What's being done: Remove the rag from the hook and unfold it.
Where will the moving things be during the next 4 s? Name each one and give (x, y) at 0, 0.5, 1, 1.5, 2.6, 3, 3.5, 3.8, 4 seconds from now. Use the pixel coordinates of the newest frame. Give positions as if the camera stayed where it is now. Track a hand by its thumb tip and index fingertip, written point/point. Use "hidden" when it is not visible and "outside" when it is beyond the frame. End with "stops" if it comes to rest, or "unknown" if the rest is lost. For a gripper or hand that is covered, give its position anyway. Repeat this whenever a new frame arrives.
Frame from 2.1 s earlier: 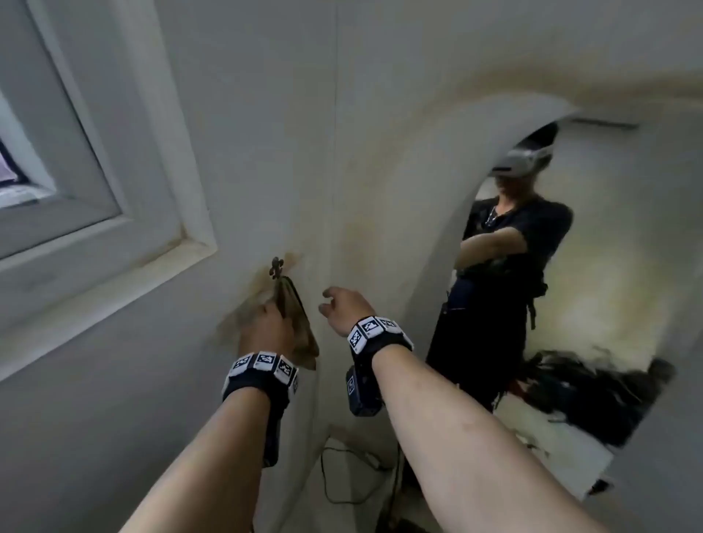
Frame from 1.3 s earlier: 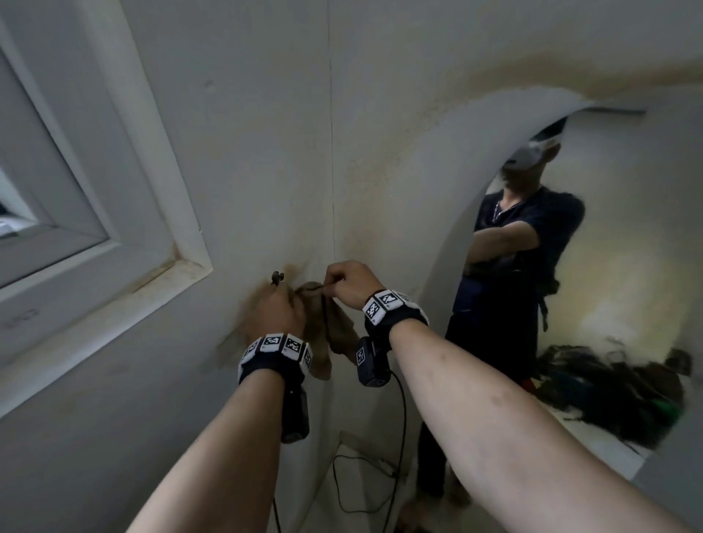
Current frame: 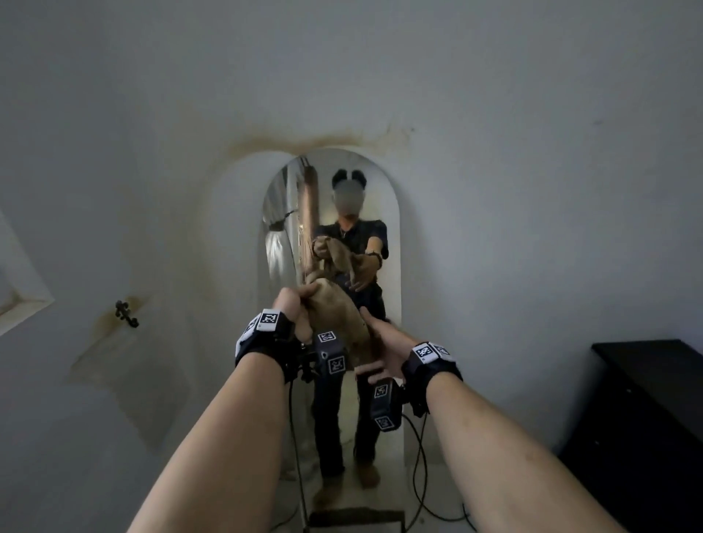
brown cloth rag: (338, 319) (338, 309) (335, 281) (349, 300) (343, 277) (342, 274) (348, 267) (356, 249) (361, 264)
left hand: (315, 287)/(324, 299) (311, 276)/(297, 293) (296, 274)/(298, 265) (311, 286)/(304, 253) (349, 249)/(351, 252) (339, 247)/(344, 243) (335, 265)/(343, 267) (330, 260)/(339, 245) (331, 255)/(343, 250)
right hand: (358, 309)/(346, 340) (368, 272)/(368, 261) (364, 267)/(373, 240) (381, 269)/(380, 262) (354, 249)/(354, 252) (360, 232)/(373, 234) (354, 262)/(343, 255) (371, 256)/(357, 245) (382, 262)/(368, 256)

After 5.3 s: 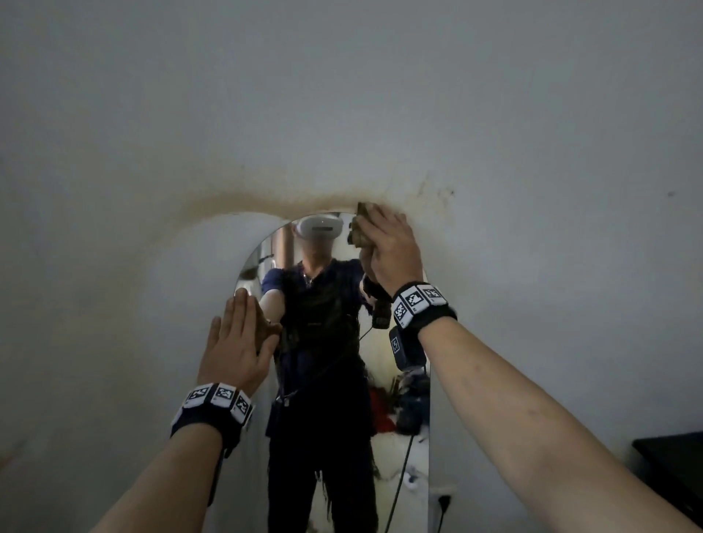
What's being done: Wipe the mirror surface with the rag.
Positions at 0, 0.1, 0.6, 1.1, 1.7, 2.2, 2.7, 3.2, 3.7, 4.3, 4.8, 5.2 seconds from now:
brown cloth rag: (370, 225) (379, 249) (386, 345) (414, 279) (412, 303) (369, 325) (372, 198) (349, 377) (326, 207) (317, 327) (293, 290) (296, 319)
left hand: (271, 334)/(248, 295) (273, 334)/(248, 297) (272, 331)/(249, 298) (275, 331)/(248, 298) (277, 331)/(248, 298) (272, 332)/(247, 296) (275, 330)/(248, 296) (272, 329)/(248, 295) (270, 331)/(250, 297) (270, 334)/(249, 296) (257, 336)/(250, 298) (256, 335)/(246, 298)
right hand: (376, 245)/(360, 217) (374, 274)/(359, 244) (398, 357)/(376, 338) (408, 296)/(395, 272) (428, 314)/(422, 288) (374, 350)/(346, 320) (384, 215)/(374, 187) (357, 398)/(325, 374) (336, 225)/(317, 193) (327, 338)/(304, 325) (295, 313)/(267, 288) (303, 333)/(277, 317)

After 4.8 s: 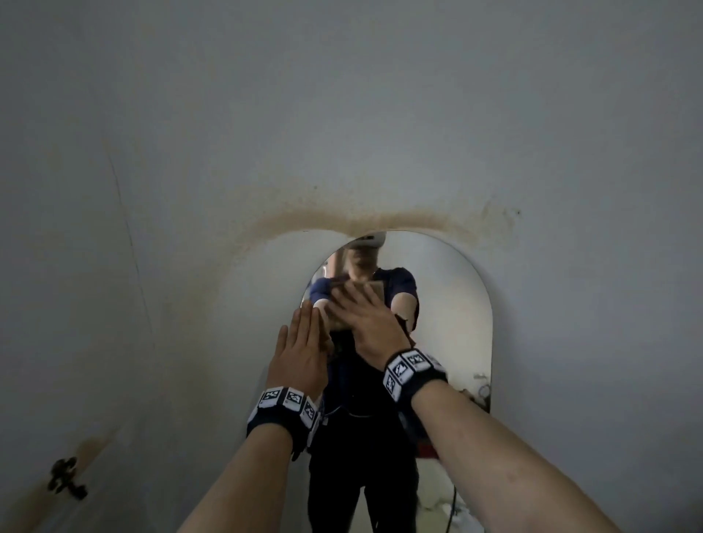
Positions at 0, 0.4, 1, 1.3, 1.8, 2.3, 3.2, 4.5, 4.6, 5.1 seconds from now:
brown cloth rag: (355, 304) (360, 333) (342, 304) (361, 352) (346, 278) (458, 282) (420, 282) (457, 502) (459, 501) (414, 342)
left hand: (320, 347)/(313, 311) (319, 347)/(310, 310) (322, 351)/(310, 309) (315, 351)/(310, 308) (324, 344)/(312, 306) (325, 351)/(311, 309) (334, 389)/(319, 347) (341, 420)/(321, 375) stops
right hand: (356, 326)/(330, 301) (366, 347)/(342, 330) (347, 330)/(319, 318) (369, 366)/(345, 369) (355, 298)/(331, 288) (449, 297)/(435, 274) (425, 301)/(410, 274) outside/(439, 497) (472, 528)/(446, 492) (406, 364)/(395, 334)

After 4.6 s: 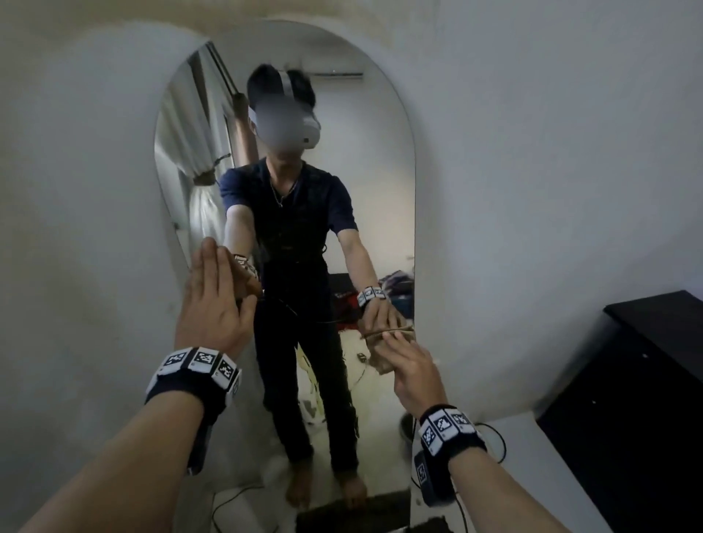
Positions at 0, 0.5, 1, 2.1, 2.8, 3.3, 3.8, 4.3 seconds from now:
brown cloth rag: (389, 348) (324, 193) (312, 311) (229, 132) (241, 244) (224, 274) (198, 217) (219, 304)
left hand: (250, 297)/(217, 251) (243, 292)/(214, 247) (237, 292)/(216, 248) (208, 307)/(209, 268) (201, 318)/(204, 271) (215, 352)/(220, 316) (234, 356)/(218, 314) (251, 379)/(231, 348)
right hand: (401, 367)/(375, 343) (318, 222)/(299, 185) (325, 322)/(301, 301) (226, 155)/(197, 109) (260, 261)/(233, 232) (223, 302)/(199, 282) (208, 236)/(176, 212) (235, 327)/(207, 307)

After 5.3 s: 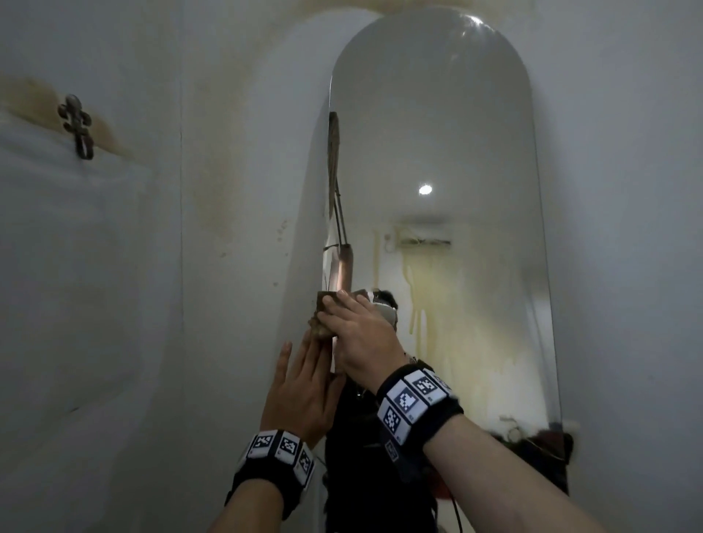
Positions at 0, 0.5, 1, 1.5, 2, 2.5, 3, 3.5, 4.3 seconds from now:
brown cloth rag: (338, 313) (375, 204) (361, 387) (416, 287) (438, 271) (449, 385) (493, 212) (515, 428) (542, 479)
right hand: (340, 330)/(318, 312) (392, 193)/(362, 182) (365, 388)/(348, 377) (419, 311)/(395, 280) (438, 272)/(441, 248) (459, 398)/(437, 374) (518, 215)/(494, 200) (547, 449)/(502, 430) (560, 507)/(526, 470)

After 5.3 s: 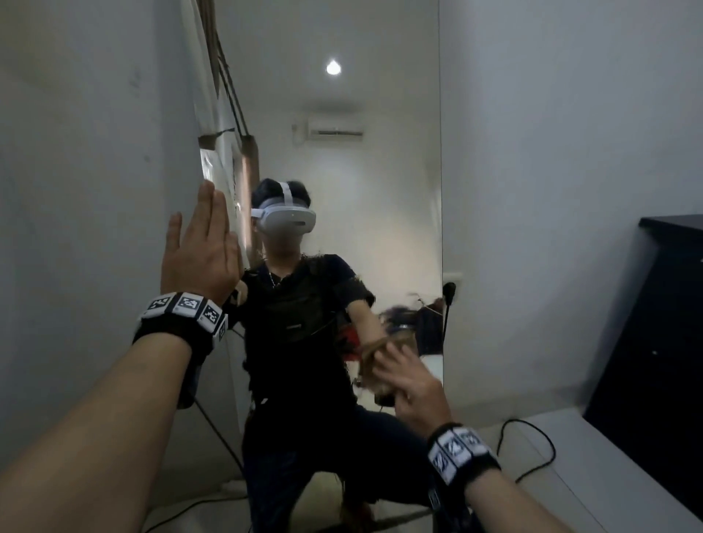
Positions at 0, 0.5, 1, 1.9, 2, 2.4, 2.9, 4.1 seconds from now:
brown cloth rag: (387, 363) (421, 239) (428, 401) (344, 370) (344, 386) (301, 71) (315, 401) (294, 343)
left hand: (226, 234)/(214, 193) (226, 234)/(212, 191) (227, 235)/(213, 193) (244, 312)/(236, 275) (244, 314)/(237, 275) (245, 315)/(236, 276) (244, 314)/(237, 275) (240, 317)/(229, 281)
right hand: (401, 383)/(372, 366) (431, 265)/(412, 238) (443, 418)/(416, 397) (358, 389)/(330, 374) (357, 399)/(333, 390) (317, 76)/(293, 58) (320, 422)/(293, 415) (304, 369)/(276, 363)

